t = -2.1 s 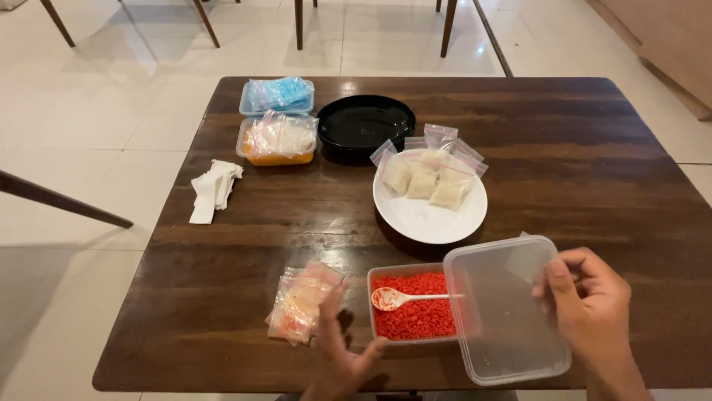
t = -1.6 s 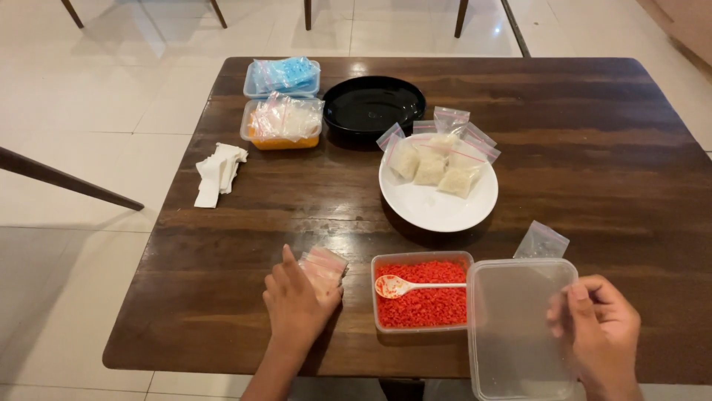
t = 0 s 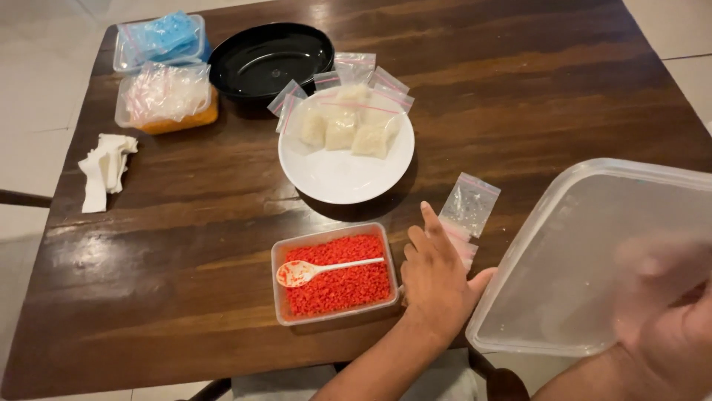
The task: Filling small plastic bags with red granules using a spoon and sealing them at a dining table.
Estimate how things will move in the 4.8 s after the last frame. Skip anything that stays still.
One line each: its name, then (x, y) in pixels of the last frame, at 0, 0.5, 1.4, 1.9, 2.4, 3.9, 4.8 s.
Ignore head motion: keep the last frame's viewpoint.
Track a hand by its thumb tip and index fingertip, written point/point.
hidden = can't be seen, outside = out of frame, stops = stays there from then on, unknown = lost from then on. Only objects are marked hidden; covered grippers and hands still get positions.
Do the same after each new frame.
clear plastic container lid: (606, 262) (529, 244) (223, 295) (216, 282) stops
stack of orange-stained zip bags: (451, 254) (435, 261) stops
small clear zip bag: hidden hidden hidden hidden hidden (310, 400) outside
left hand: (490, 270)/(424, 208) (404, 302)/(421, 328) (190, 296)/(192, 285) (251, 287)/(224, 262) (276, 302)/(248, 275) outside/(295, 349) outside
right hand: (674, 242)/(659, 259) (627, 259)/(604, 240) (378, 287)/(374, 257) (371, 261)/(371, 249) (452, 267)/(475, 248) outside outside

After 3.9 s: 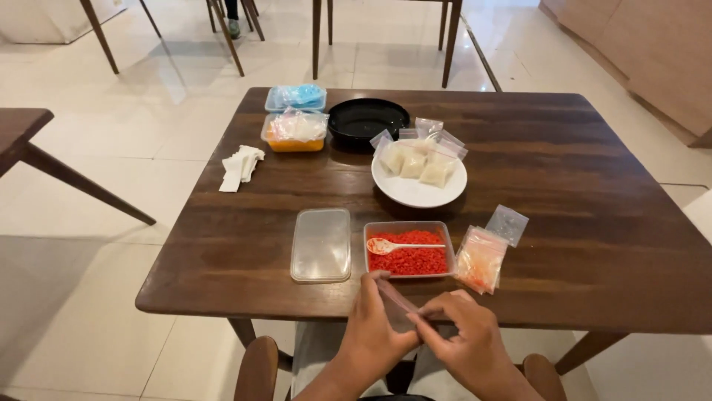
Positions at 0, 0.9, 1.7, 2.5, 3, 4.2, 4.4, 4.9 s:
small clear zip bag: (400, 306) (405, 334) (413, 342) (392, 319) (389, 323) (356, 253) (353, 238) (360, 250)
left hand: (423, 325)/(388, 277) (430, 358)/(412, 324) (427, 375)/(433, 329) (402, 361)/(398, 318) (409, 354)/(394, 320) (373, 265)/(362, 251) (370, 249)/(357, 236) (377, 260)/(363, 245)
right hand: (411, 318)/(422, 318) (422, 340)/(414, 337) (429, 351)/(425, 356) (408, 335)/(401, 336) (405, 337)/(399, 337) (439, 244)/(441, 240) (437, 243)/(438, 242) (449, 243)/(450, 246)

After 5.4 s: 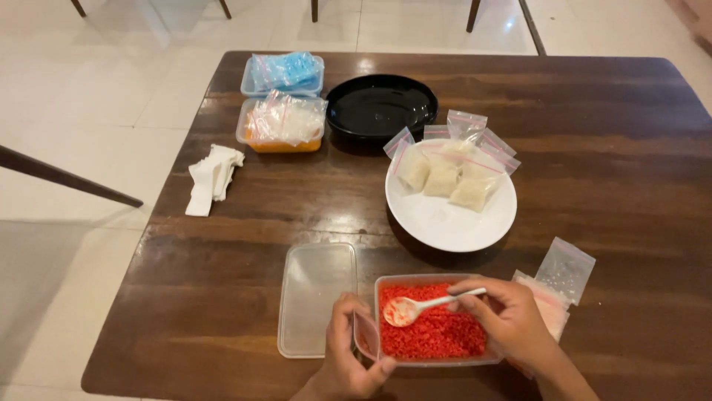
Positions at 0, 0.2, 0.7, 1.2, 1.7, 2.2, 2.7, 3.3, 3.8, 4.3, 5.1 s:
white plastic spoon: (428, 303) (476, 295) (468, 305) (458, 313) (471, 319) (491, 314) (479, 300) (446, 328) (456, 322) (476, 310) (478, 319)
left hand: (389, 356)/(367, 315) (403, 363)/(370, 323) (404, 366)/(376, 323) (404, 363)/(375, 328) (404, 363)/(373, 322) (405, 364)/(375, 328) (406, 363)/(376, 327) (405, 360)/(374, 324) (400, 366)/(375, 330) stops
right hand: (462, 300)/(452, 291) (514, 294)/(499, 288) (496, 300)/(478, 306) (498, 310)/(476, 314) (502, 318)/(481, 323) (512, 309)/(498, 314) (507, 299)/(487, 306) (478, 328)/(454, 331) (488, 308)/(474, 314) (504, 306)/(489, 311) (505, 319)/(481, 321)

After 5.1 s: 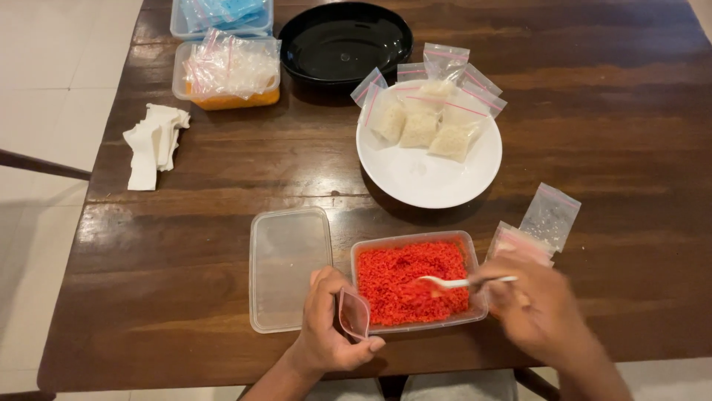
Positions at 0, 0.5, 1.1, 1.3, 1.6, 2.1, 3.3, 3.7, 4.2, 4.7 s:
white plastic spoon: (462, 283) (446, 279) (426, 275) (429, 272) (439, 270) (427, 277) (442, 279) (451, 268) (450, 287) (456, 273)
right hand: (490, 281)/(465, 282) (483, 281)/(459, 284) (462, 276)/(442, 276) (458, 285)/(439, 281) (475, 288)/(447, 281) (463, 291)/(435, 282) (470, 270)/(453, 274) (473, 254)/(459, 260) (490, 282)/(474, 281) (493, 297)/(476, 287)

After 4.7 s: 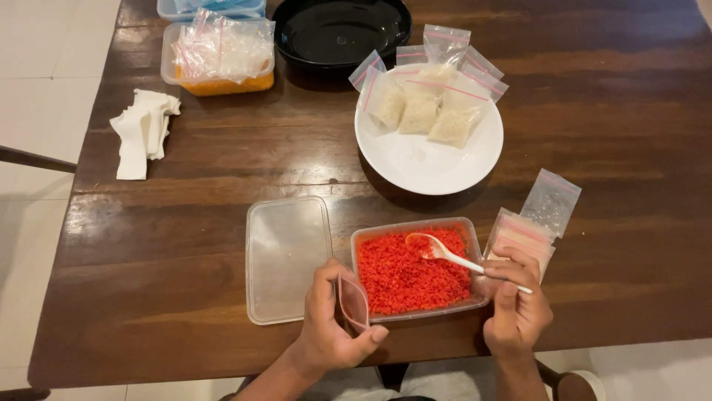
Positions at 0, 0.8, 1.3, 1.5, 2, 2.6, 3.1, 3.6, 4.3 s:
small clear zip bag: (353, 302) (355, 308) (356, 308) (357, 307) (354, 314) (357, 309) (357, 313) (361, 309) (367, 309)
white plastic spoon: (461, 261) (476, 276) (466, 276) (466, 277) (465, 271) (461, 268) (465, 272) (464, 269) (464, 312)
left hand: (384, 327)/(355, 283) (385, 336)/(356, 293) (386, 337)/(356, 294) (387, 334)/(359, 297) (385, 337)/(358, 300) (388, 333)/(358, 300) (391, 338)/(358, 295) (393, 336)/(361, 299) (401, 336)/(362, 300)
right hand: (499, 283)/(481, 274) (523, 303)/(502, 293) (517, 286)/(493, 280) (508, 282)/(485, 280) (509, 281)/(487, 268) (510, 283)/(487, 273) (513, 285)/(489, 276) (517, 282)/(496, 273) (543, 337)/(518, 321)

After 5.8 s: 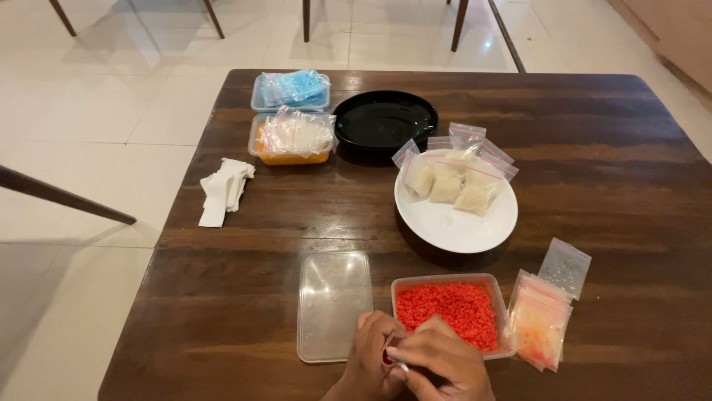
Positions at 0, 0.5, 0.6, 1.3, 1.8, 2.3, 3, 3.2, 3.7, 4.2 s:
left hand: (404, 372)/(403, 341) (395, 372)/(399, 348) (399, 372)/(400, 348) (392, 381)/(398, 346) (396, 375)/(398, 344) (402, 355)/(397, 344) (398, 371)/(398, 343) (397, 377)/(398, 343) (403, 380)/(401, 343) (411, 367)/(402, 347)
right hand: (394, 366)/(388, 350) (383, 374)/(386, 367) (384, 368)/(384, 361) (384, 367)/(383, 365) (382, 366)/(384, 357) (386, 360)/(384, 354) (395, 367)/(392, 355) (393, 368)/(394, 361) (396, 376)/(396, 366) (406, 371)/(406, 362)

